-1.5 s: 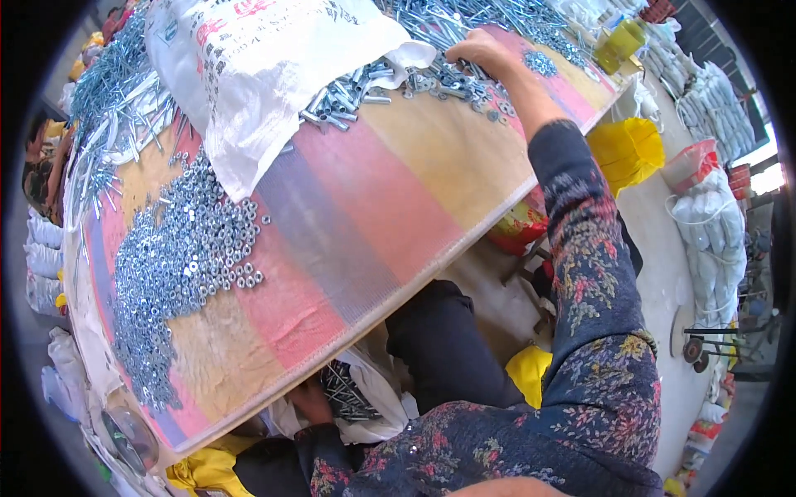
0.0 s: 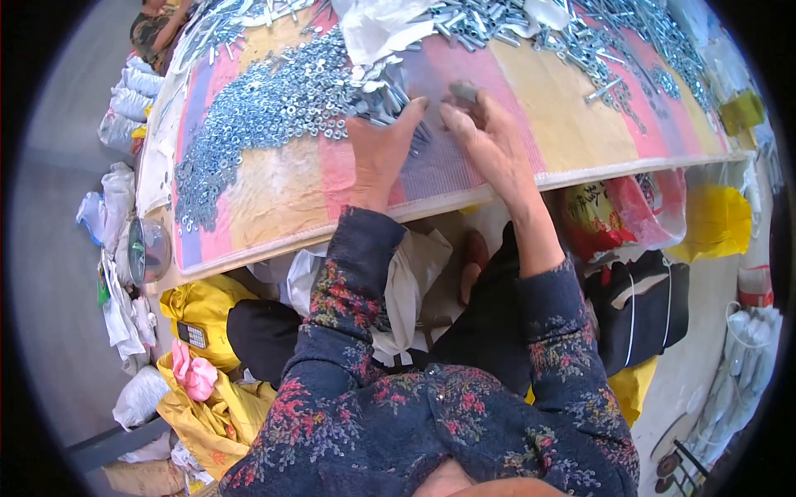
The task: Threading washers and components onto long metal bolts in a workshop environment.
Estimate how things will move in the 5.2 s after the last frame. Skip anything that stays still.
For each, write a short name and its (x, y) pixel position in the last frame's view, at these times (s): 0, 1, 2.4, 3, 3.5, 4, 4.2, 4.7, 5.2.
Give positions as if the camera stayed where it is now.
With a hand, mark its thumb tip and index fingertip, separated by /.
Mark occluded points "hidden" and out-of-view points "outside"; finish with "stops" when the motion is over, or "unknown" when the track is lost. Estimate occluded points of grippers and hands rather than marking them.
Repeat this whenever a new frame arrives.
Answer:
bunch of long metal bolts: (383, 97) (418, 126) (400, 392) (376, 393) (313, 305) (353, 281) (334, 256) (327, 266) (333, 267)
long metal bolt: hidden hidden hidden hidden hidden (388, 218) (369, 198) (371, 226) (370, 225)
white printed woven sack: (379, 22) (379, 22) (379, 22) (379, 22) (379, 22) (379, 22) (379, 22) outside (379, 11)
left hand: (419, 93)/(403, 83) (411, 140)/(441, 143) (421, 406)/(435, 381) (385, 365)/(391, 362) (301, 284)/(308, 276) (370, 262)/(382, 250) (357, 250)/(366, 241) (350, 263)/(355, 256) (353, 267)/(361, 263)
right hand: (445, 112)/(456, 88) (413, 91)/(422, 67) (396, 354)/(397, 339) (416, 272)/(408, 238) (346, 305)/(360, 285) (386, 189)/(391, 196) (384, 149)/(387, 161) (380, 19)/outside (469, 29)/(481, 26)

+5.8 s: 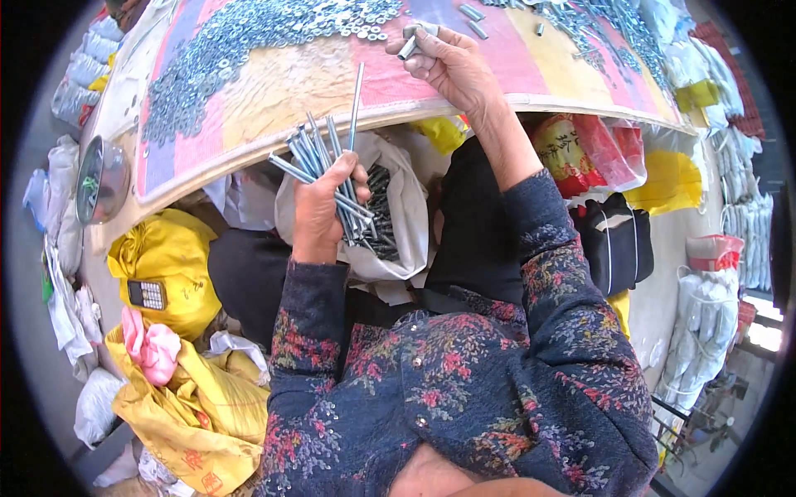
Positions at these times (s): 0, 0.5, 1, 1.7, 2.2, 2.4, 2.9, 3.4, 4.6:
bunch of long metal bolts: (326, 178) (310, 183) (299, 198) (274, 187) (254, 216) (243, 220) (235, 220) (249, 209) (248, 208)
long metal bolt: (356, 107) (339, 112) (334, 135) (305, 148) (275, 133) (242, 146) (219, 149) (241, 139) (240, 140)
short metal sleeve: (408, 47) (367, 52) (351, 93) hidden hidden hidden hidden hidden hidden
left hand: (349, 156)/(353, 157) (335, 159)/(338, 160) (325, 182)/(327, 185) (301, 189)/(298, 184) (273, 195)/(279, 185) (256, 200)/(259, 190) (238, 191)/(242, 185) (258, 182)/(259, 181) (258, 182)/(260, 178)
right hand: (421, 33)/(405, 31) (366, 65)/(368, 54) (344, 75)/(347, 72) (301, 112)/(298, 105) (266, 190)/(262, 186) (245, 142)/(248, 136) (200, 120)/(208, 107) (234, 92)/(233, 106) (284, 53)/(281, 43)

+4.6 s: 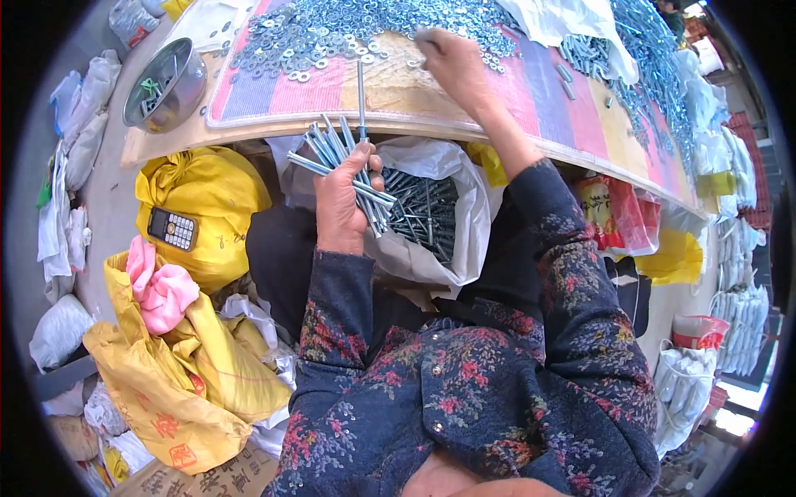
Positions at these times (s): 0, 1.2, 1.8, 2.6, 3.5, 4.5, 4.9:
bunch of long metal bolts: (343, 169) (401, 165) (404, 170) (345, 140) (357, 158) (378, 179) (401, 192)
long metal bolt: (362, 102) (448, 106) (452, 116) (385, 69) (376, 86) hidden hidden
small metal nut: hidden hidden (470, 77) hidden (375, 118) hidden hidden
left hand: (365, 148)/(365, 145) (432, 154)/(431, 150) (434, 159)/(433, 158) (388, 133)/(383, 120) (379, 141)/(393, 138) (416, 171)/(415, 163) (422, 182)/(426, 181)
right hand: (420, 44)/(419, 35) (492, 65)/(506, 63) (472, 72)/(478, 81) (357, 222)/(354, 189) (314, 283)/(304, 254) (413, 140)/(408, 151) (461, 100)/(463, 110)

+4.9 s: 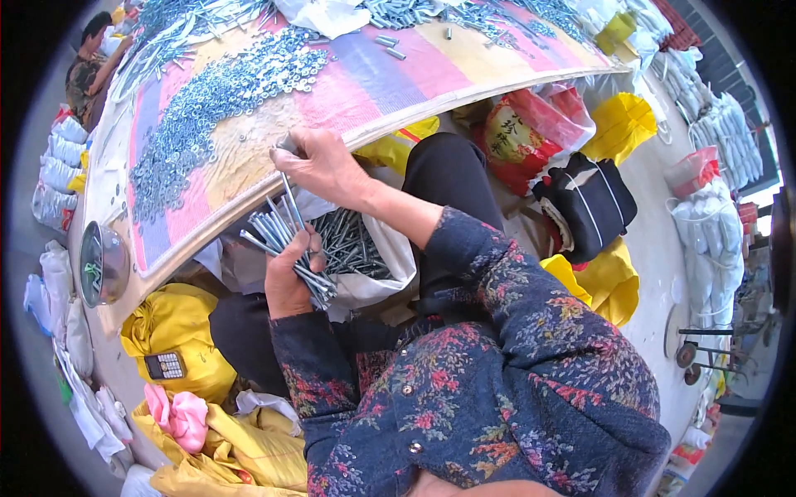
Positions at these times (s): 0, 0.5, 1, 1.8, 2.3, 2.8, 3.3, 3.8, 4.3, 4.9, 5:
bunch of long metal bolts: (289, 248) (299, 239) (283, 244) (239, 265) (273, 257) (255, 256) (272, 250) (271, 239) (273, 241) (253, 245) (253, 245)
long metal bolt: (291, 199) (308, 170) (301, 193) (218, 212) (270, 191) (241, 195) (272, 182) (275, 173) (277, 173) (233, 183) (226, 184)
short metal sleeve: (396, 53) (359, 54) (297, 171) hidden hidden hidden hidden hidden hidden hidden hidden
small metal nut: hidden hidden hidden hidden hidden hidden hidden hidden (275, 116) (245, 202) (239, 199)
left hand: (298, 230)/(305, 225) (317, 213)/(316, 213) (309, 226)/(309, 230) (246, 235)/(244, 235) (289, 237)/(289, 228) (266, 230)/(261, 227) (289, 225)/(285, 222) (292, 217)/(287, 212) (294, 217)/(290, 214) (267, 218)/(262, 216) (260, 220)/(256, 216)
right hand: (280, 146)/(293, 150) (365, 59)/(366, 63) (289, 158)/(294, 154) (214, 147)/(224, 142) (249, 148)/(255, 162) (238, 132)/(240, 118) (259, 136)/(266, 151) (307, 74)/(319, 68) (277, 118)/(283, 122) (246, 196)/(257, 177) (254, 181)/(257, 159)

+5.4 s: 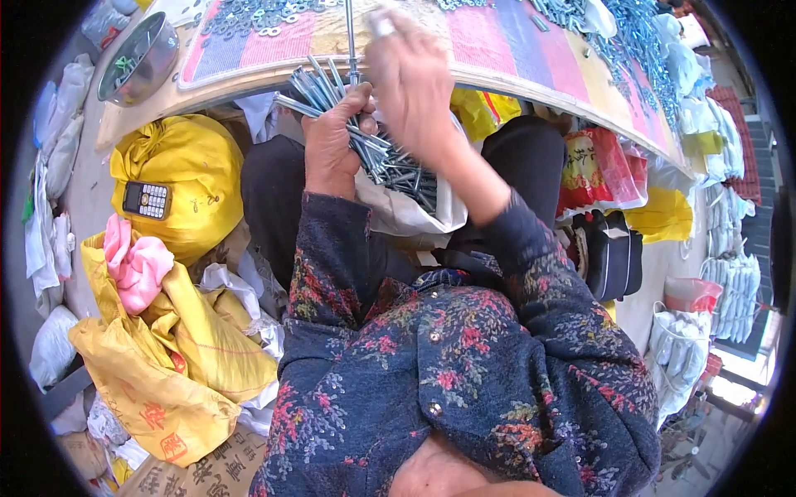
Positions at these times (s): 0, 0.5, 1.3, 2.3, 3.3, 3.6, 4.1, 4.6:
bunch of long metal bolts: (330, 109) (321, 105) (346, 116) (380, 131) (377, 132) (371, 142) (320, 134) (285, 131)
long metal bolt: (351, 41) (339, 44) (382, 56) hidden hidden hidden hidden hidden
long metal bolt: hidden hidden hidden (417, 80) (427, 86) (424, 92) (348, 60) (290, 63)
short metal sleeve: (539, 22) (539, 22) hidden (555, 25) (454, 55) (454, 48) hidden hidden
left hand: (363, 96)/(358, 88) (358, 94)/(354, 87) (381, 104)/(378, 101) (405, 124)/(400, 121) (412, 131)/(410, 132) (405, 141)/(399, 138) (353, 106)/(351, 102) (313, 100)/(306, 101)
right hand: (334, 133)/(343, 109) (369, 93)/(364, 81) (389, 72)/(378, 68) (541, 31)/(539, 39) (451, 41)/(445, 41) (441, 29)/(436, 37) (343, 99)/(335, 107) (287, 24)/(297, 15)

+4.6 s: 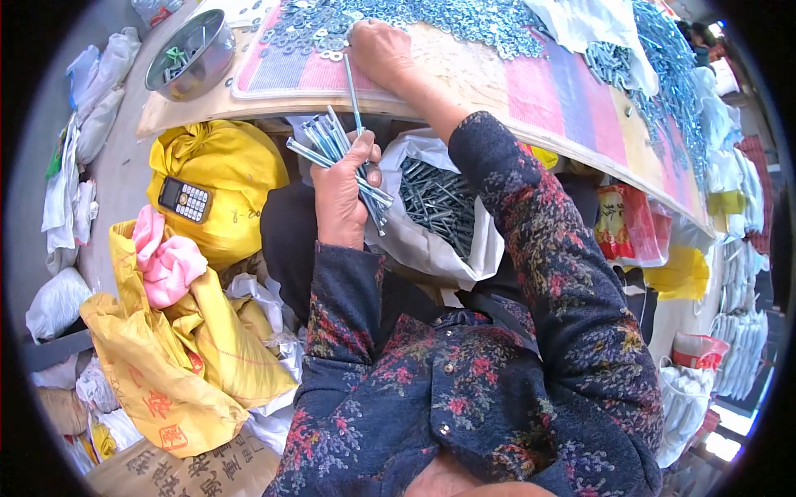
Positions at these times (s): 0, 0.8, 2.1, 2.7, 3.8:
bunch of long metal bolts: (340, 162) (377, 166) (401, 167) (398, 165) (406, 164)
long metal bolt: (353, 93) (411, 104) (440, 112) (430, 104) (451, 113)
left hand: (371, 136)/(363, 134) (412, 150)/(409, 149) (432, 156)/(427, 148) (430, 152)/(423, 149) (444, 161)/(439, 156)
right hand: (349, 47)/(360, 39) (420, 63)/(417, 79) (452, 70)/(451, 74) (536, 175)/(513, 159) (461, 93)/(467, 96)

